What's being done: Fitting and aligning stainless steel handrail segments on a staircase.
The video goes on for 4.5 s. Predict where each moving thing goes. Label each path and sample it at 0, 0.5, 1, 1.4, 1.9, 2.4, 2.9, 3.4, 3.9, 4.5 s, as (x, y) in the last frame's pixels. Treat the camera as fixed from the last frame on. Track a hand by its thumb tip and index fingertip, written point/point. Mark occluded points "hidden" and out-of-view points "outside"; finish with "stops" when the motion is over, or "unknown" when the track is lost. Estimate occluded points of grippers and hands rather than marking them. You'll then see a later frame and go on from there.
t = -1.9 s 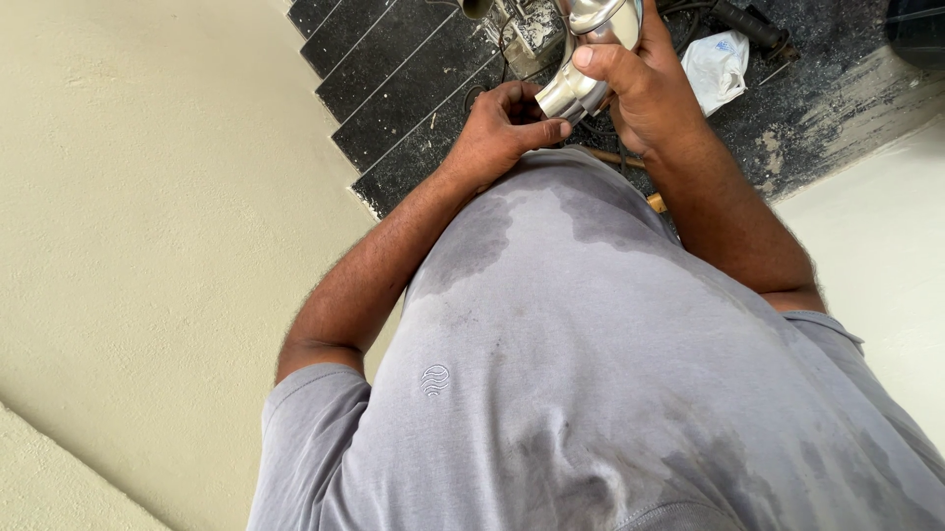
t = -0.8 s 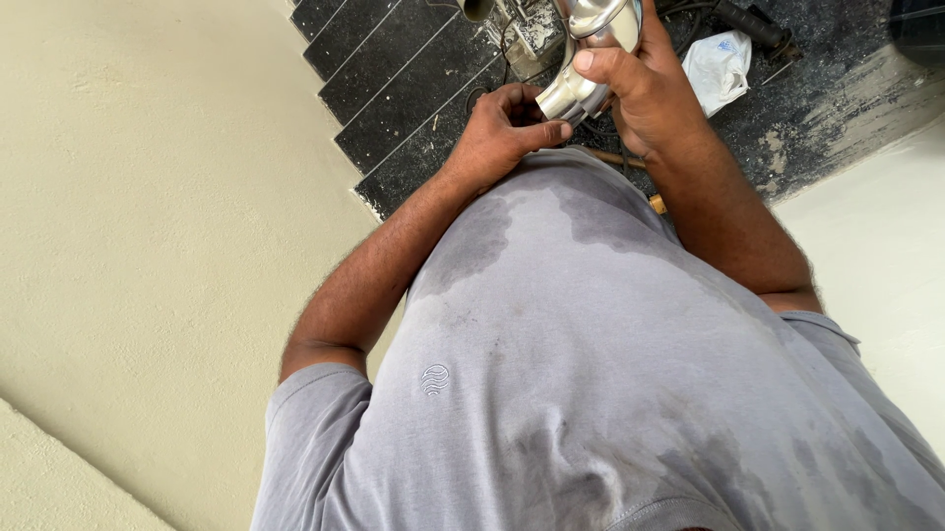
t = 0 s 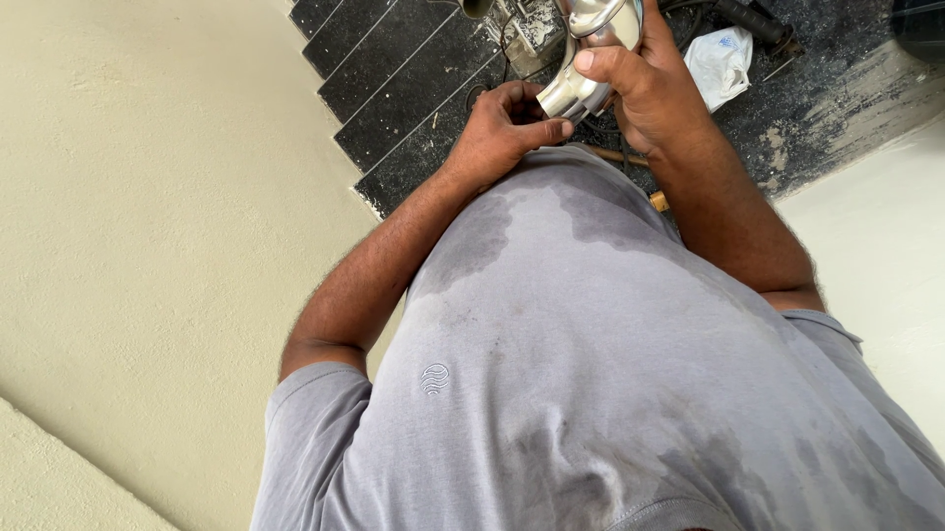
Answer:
short stainless steel elbow: (613, 40) (613, 42) (614, 43) (616, 46) (620, 49) (620, 62) stops
left hand: (570, 129)/(549, 97) (571, 129)/(549, 98) (571, 130)/(550, 100) (573, 132)/(552, 102) (574, 133)/(552, 100) (576, 137)/(556, 105) (575, 140)/(556, 106) (576, 141)/(557, 105) (575, 142)/(557, 106) (531, 114)/(502, 57)
right hand: (588, 67)/outside (589, 68)/outside (592, 69)/(590, 8) (594, 72)/outside (596, 78)/outside (601, 98)/outside (599, 99)/outside (600, 99)/(616, 4) stops

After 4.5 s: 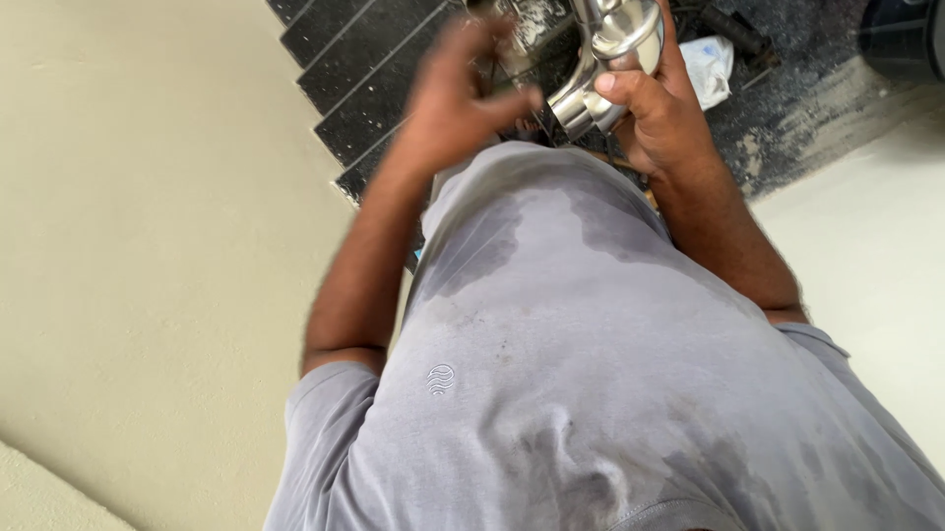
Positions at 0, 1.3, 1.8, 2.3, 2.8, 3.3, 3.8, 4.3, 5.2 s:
short stainless steel elbow: (631, 56) (634, 57) (607, 69) (593, 83) (585, 88) (596, 81) (589, 107) (595, 122) (686, 88)
long steel handrail with curved end: (595, 27) (595, 23) (579, 28) (548, 2) outside outside outside outside outside
left hand: (542, 102)/(514, 42) outside/(538, 516) (375, 252)/(414, 268) (530, 31)/(518, 2) (565, 89)/(635, 41) (559, 94)/(630, 49) (545, 107)/(622, 57) (555, 124)/(630, 75) (645, 79)/(743, 30)
right hand: (609, 90)/outside (606, 91)/outside (592, 97)/outside (569, 114)/(613, 1) (556, 101)/outside (570, 102)/outside (629, 61)/(574, 16) (607, 84)/(585, 47) (654, 64)/(663, 24)

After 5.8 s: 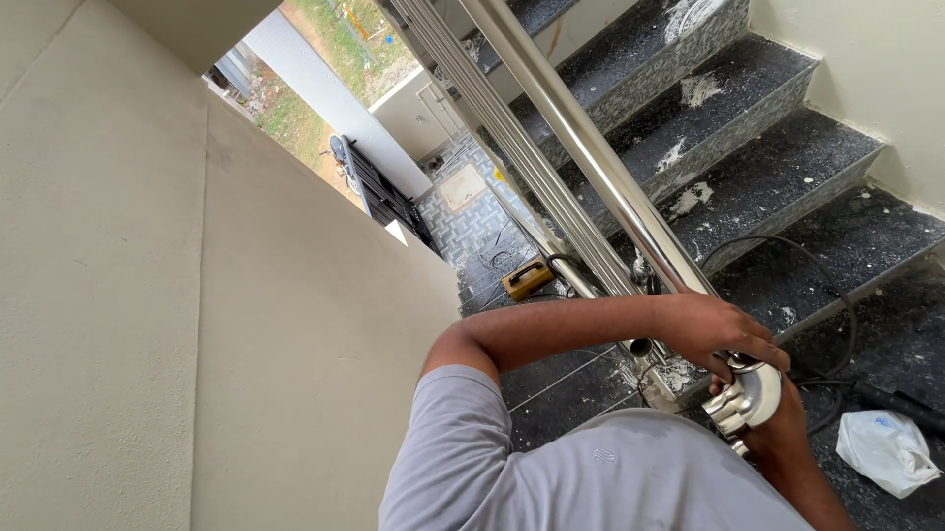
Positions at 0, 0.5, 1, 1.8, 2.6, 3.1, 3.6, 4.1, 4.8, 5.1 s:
short stainless steel elbow: (760, 394) (774, 396) (778, 387) (747, 360) (607, 340) (533, 329) (587, 350) (585, 360) (599, 362) (606, 361)
long steel handrail with curved end: (596, 159) (610, 162) (610, 165) (716, 369) (719, 356) (711, 346) (701, 355) (704, 342) (693, 342) (695, 343)
left hand: (728, 386)/(794, 367) (739, 387)/(807, 366) (742, 380)/(812, 360) (721, 347)/(776, 334) unknown
right hand: (743, 368)/(733, 355) (729, 384)/(735, 361) (729, 384)/(739, 358) (756, 334)/(723, 329) (755, 336)/(717, 330) (744, 333)/(711, 310) (730, 332)/(692, 322) (729, 320)/(688, 310) (717, 314)/(683, 309) (720, 313)/(686, 308)

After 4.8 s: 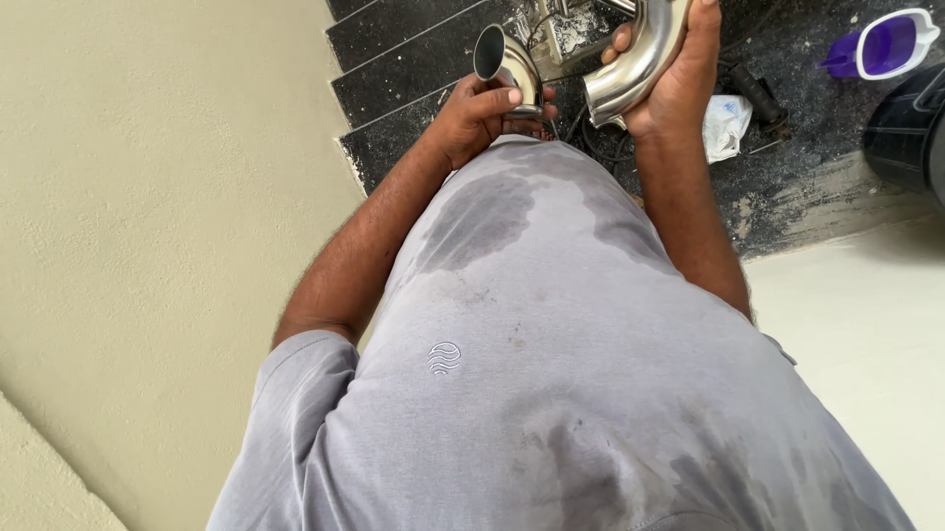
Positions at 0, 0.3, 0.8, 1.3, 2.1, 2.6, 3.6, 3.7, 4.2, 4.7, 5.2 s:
short stainless steel elbow: (511, 66) (521, 67) (555, 59) (523, 35) (538, 61) (567, 40) (546, 84) (535, 79) (564, 83) (560, 74) (538, 53)
long steel handrail with curved end: (653, 52) (654, 53) (654, 62) (658, 39) (635, 18) (627, 3) (677, 63) (672, 62) (682, 3) outside outside
left hand: (519, 94)/(533, 78) (535, 100)/(536, 79) (560, 102)/(566, 48) (540, 46)/(544, 22) (552, 94)/(567, 46) (566, 121)/(605, 38) (543, 102)/(538, 67) (534, 82)/(537, 65) (578, 85)/(595, 85) (589, 67)/(599, 73) (576, 44)/(574, 46)
right hand: (715, 6)/outside (717, 5)/outside (721, 16)/(666, 1) (667, 44)/outside (622, 90)/(650, 43) (645, 66)/(663, 32) (715, 4)/(712, 5) (706, 8)/(714, 1) (667, 6)/outside (662, 1)/outside (631, 25)/outside

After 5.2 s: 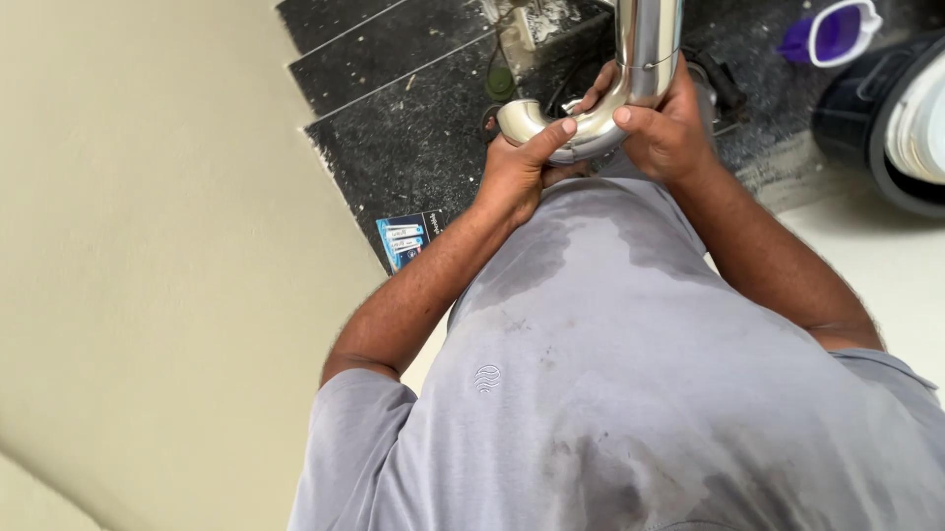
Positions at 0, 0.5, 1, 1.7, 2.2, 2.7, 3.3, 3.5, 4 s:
long steel handrail with curved end: (645, 59) (626, 46) (639, 41) (639, 49) (632, 53) (636, 53) (624, 58) stops
left hand: (566, 123)/(562, 118) (552, 113)/(547, 116) (544, 123)/(546, 115) (565, 133)/(555, 118) (566, 136)/(561, 123) stops
right hand: (618, 114)/(629, 55) (586, 140)/(590, 57) (593, 138)/(587, 90) (594, 149)/(589, 67) (592, 157)/(585, 83) (601, 150)/(607, 49) outside/(909, 508) outside outside

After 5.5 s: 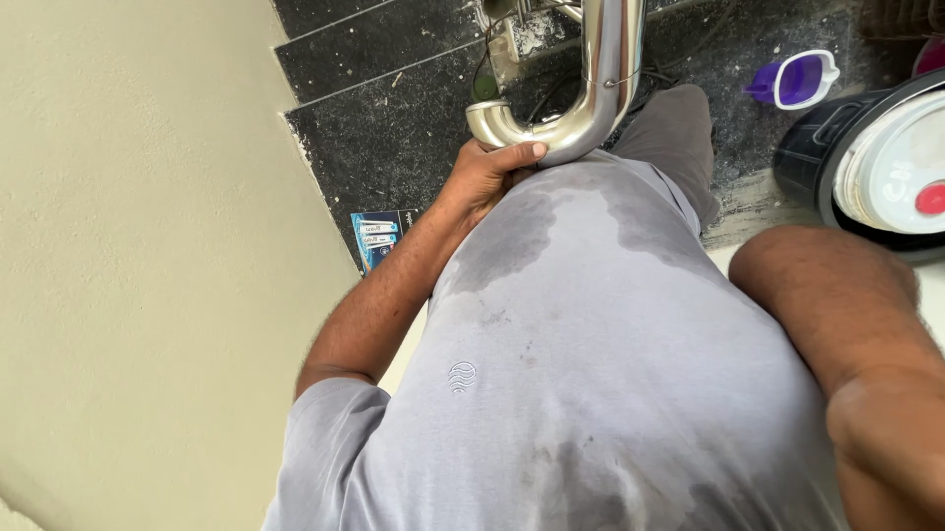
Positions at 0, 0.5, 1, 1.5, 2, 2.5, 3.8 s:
short stainless steel elbow: (495, 128) (494, 132) (506, 128) (504, 129) (511, 133) (515, 133) (511, 161)
long steel handrail with curved end: (611, 66) (609, 67) (620, 67) (624, 76) (631, 75) (632, 80) outside
left hand: (537, 147)/(530, 134) (536, 151)/(532, 137) (534, 141)/(532, 132) (529, 146)/(512, 111) (533, 160)/(518, 123) (528, 146)/(528, 129) (542, 179)/(544, 158)

